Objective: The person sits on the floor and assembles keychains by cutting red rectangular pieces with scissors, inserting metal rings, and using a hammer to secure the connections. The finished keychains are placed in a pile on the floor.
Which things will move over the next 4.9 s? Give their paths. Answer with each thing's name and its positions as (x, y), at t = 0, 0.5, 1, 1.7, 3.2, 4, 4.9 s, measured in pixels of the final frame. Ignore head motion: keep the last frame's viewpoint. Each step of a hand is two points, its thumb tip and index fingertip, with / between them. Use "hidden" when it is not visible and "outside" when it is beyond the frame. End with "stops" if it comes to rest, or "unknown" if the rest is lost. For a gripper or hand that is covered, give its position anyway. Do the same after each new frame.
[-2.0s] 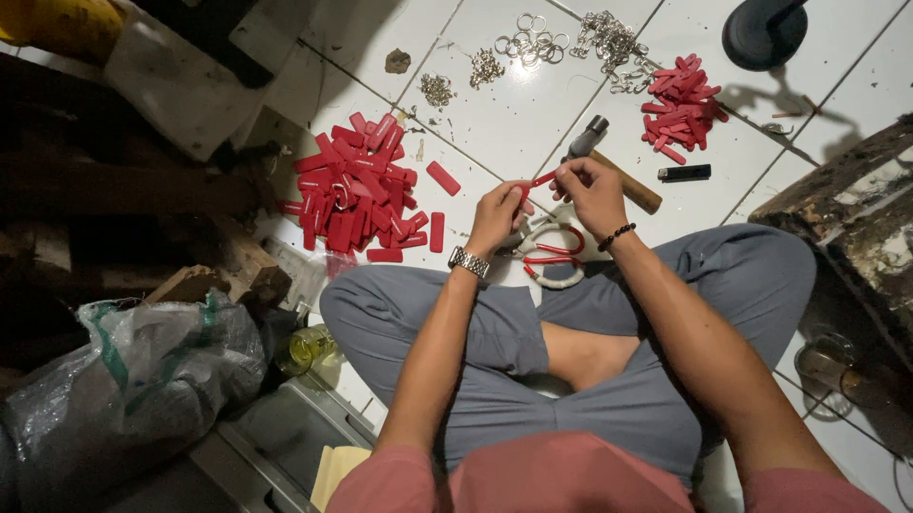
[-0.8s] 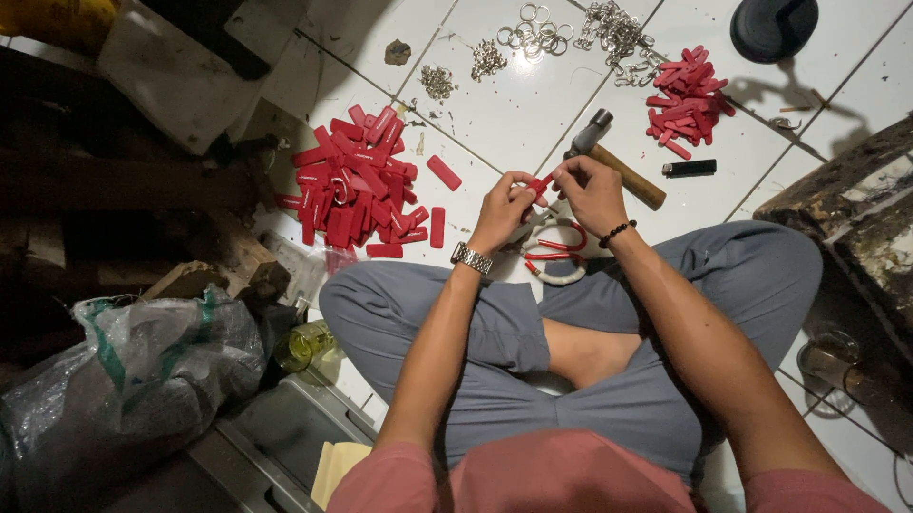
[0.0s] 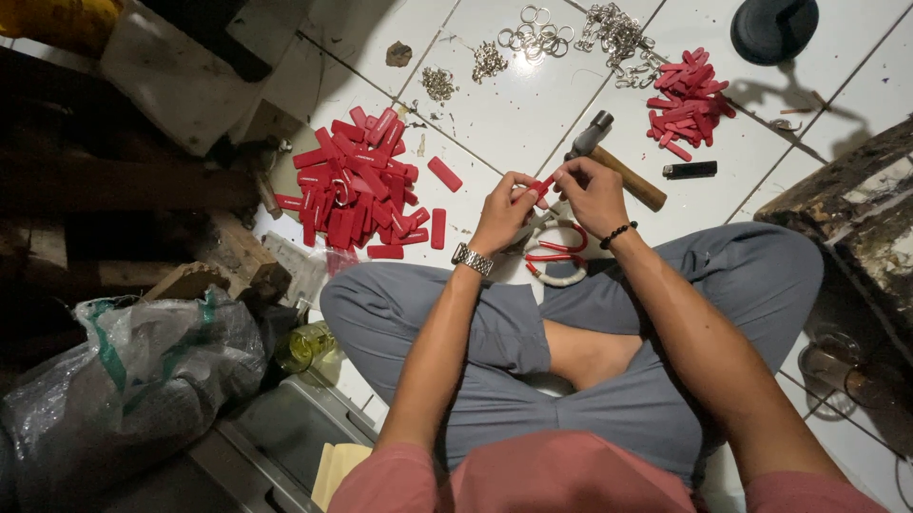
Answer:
red keychain tag with strap: (539, 187) (541, 187) (541, 184) (540, 182) (475, 135) (477, 151) (520, 164)
hammer with wooden handle: (616, 165) (616, 165) (616, 165) (616, 165) (616, 165) (616, 165) (588, 148)
left hand: (534, 196)/(538, 186) (536, 197)/(540, 187) (533, 194)/(536, 185) (532, 192)/(534, 184) (473, 144)/(474, 143) (476, 162)/(474, 154) (514, 172)/(515, 164)
right hand: (559, 172)/(557, 177) (560, 172)/(558, 177) (564, 167)/(558, 173) (563, 168)/(558, 175) (462, 90)/(462, 88) (559, 171)/(560, 164) (568, 171)/(571, 172)

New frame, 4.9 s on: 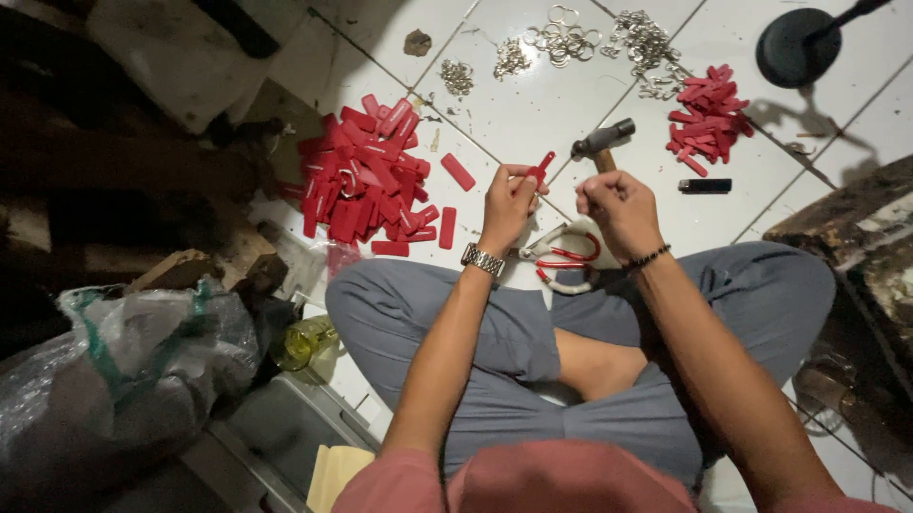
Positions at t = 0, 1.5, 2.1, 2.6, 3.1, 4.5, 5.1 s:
red keychain tag with strap: (538, 171) (566, 196) (556, 195) (553, 194) (560, 190) (557, 190) (551, 196)
left hand: (532, 179)/(532, 171) (552, 204)/(556, 196) (548, 205)/(553, 192) (557, 200)/(559, 192) (556, 199)/(559, 193) (549, 196)/(549, 192) (546, 194)/(546, 193)
right hand: (588, 183)/(590, 184) (565, 202)/(580, 176) (558, 195)/(559, 182) (565, 188)/(565, 189) (567, 186)/(562, 191) (556, 195)/(562, 196) (554, 194)/(557, 198)

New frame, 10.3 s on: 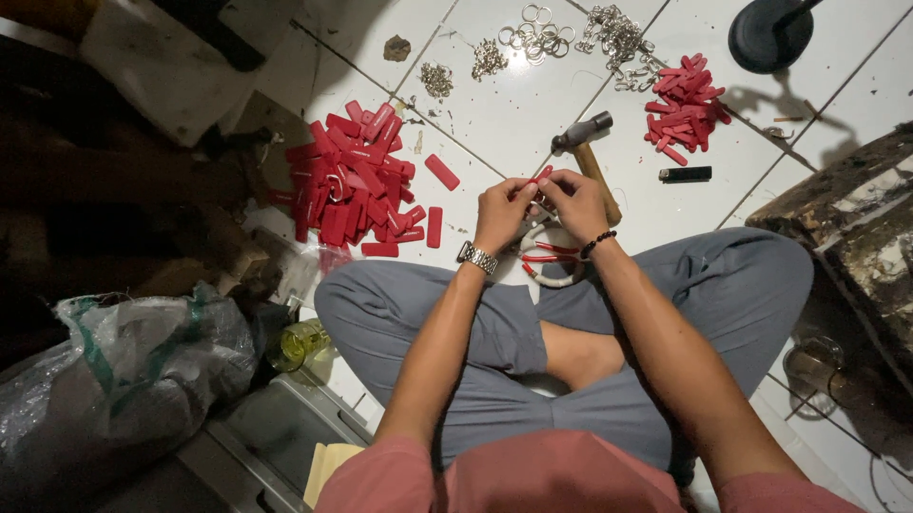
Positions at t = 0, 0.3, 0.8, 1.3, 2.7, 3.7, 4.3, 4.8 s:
red keychain tag with strap: (538, 178) (535, 183) (503, 153) (506, 150) (538, 195) (531, 207) (521, 189) (516, 163)
small metal clasp: hidden hidden hidden hidden (560, 189) (540, 209) hidden hidden
left hand: (534, 186)/(537, 185) (535, 185)/(539, 190) (500, 159)/(508, 163) (505, 153)/(511, 159) (532, 196)/(538, 200) (528, 205)/(531, 218) (517, 190)/(523, 200) (513, 164)/(520, 175)
right hand: (540, 180)/(542, 182) (544, 174)/(546, 176) (552, 77)/(549, 78) (657, 32)/(662, 35) (568, 191)/(566, 185) (545, 208)/(547, 210) (574, 176)/(575, 164) (571, 65)/(581, 60)

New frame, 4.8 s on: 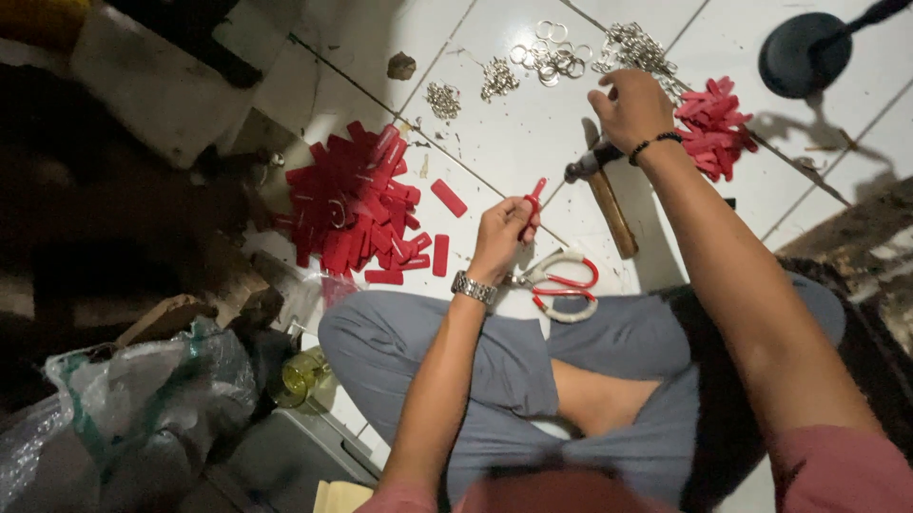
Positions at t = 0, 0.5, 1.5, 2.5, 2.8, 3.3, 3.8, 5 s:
red keychain tag with strap: (532, 200) (528, 196) (556, 245) (547, 247) (551, 244) (555, 254) (552, 250) (545, 242)
left hand: (529, 201)/(537, 212) (527, 196)/(534, 207) (550, 241)/(556, 247) (545, 239)/(554, 252) (548, 249)/(554, 250) (551, 262)/(555, 262) (551, 257)/(554, 264) (546, 244)/(548, 253)
right hand: (592, 91)/(603, 85) (569, 79)/(578, 82) (571, 239)/(561, 232) (555, 238)/(559, 232) (554, 233)/(558, 224) (559, 249)/(559, 243) (557, 246)/(555, 238) (552, 238)/(551, 231)

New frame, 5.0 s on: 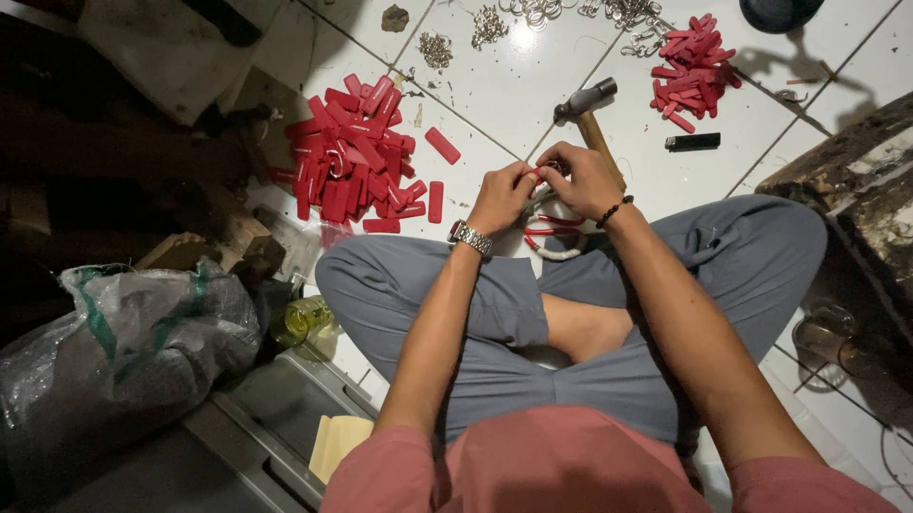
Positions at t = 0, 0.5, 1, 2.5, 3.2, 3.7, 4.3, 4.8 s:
red keychain tag with strap: (534, 174) (536, 172) (534, 173) (528, 175) (526, 173) (522, 151) (517, 141) (516, 142)
metal key ring: (551, 168) (552, 165) (551, 165) (551, 168) (548, 165) (544, 147) (531, 134) (530, 133)
left hand: (534, 174)/(537, 185) (532, 175)/(534, 175) (531, 172)/(537, 171) (531, 179)/(533, 177) (530, 174)/(532, 172) (523, 156)/(522, 153) (516, 143)/(510, 143) (515, 144)/(510, 144)
right hand: (540, 170)/(539, 163) (544, 172)/(542, 165) (542, 170)/(541, 161) (537, 173)/(539, 163) (538, 169)/(538, 159) (533, 152)/(534, 145) (530, 139)/(544, 139) (527, 138)/(541, 140)

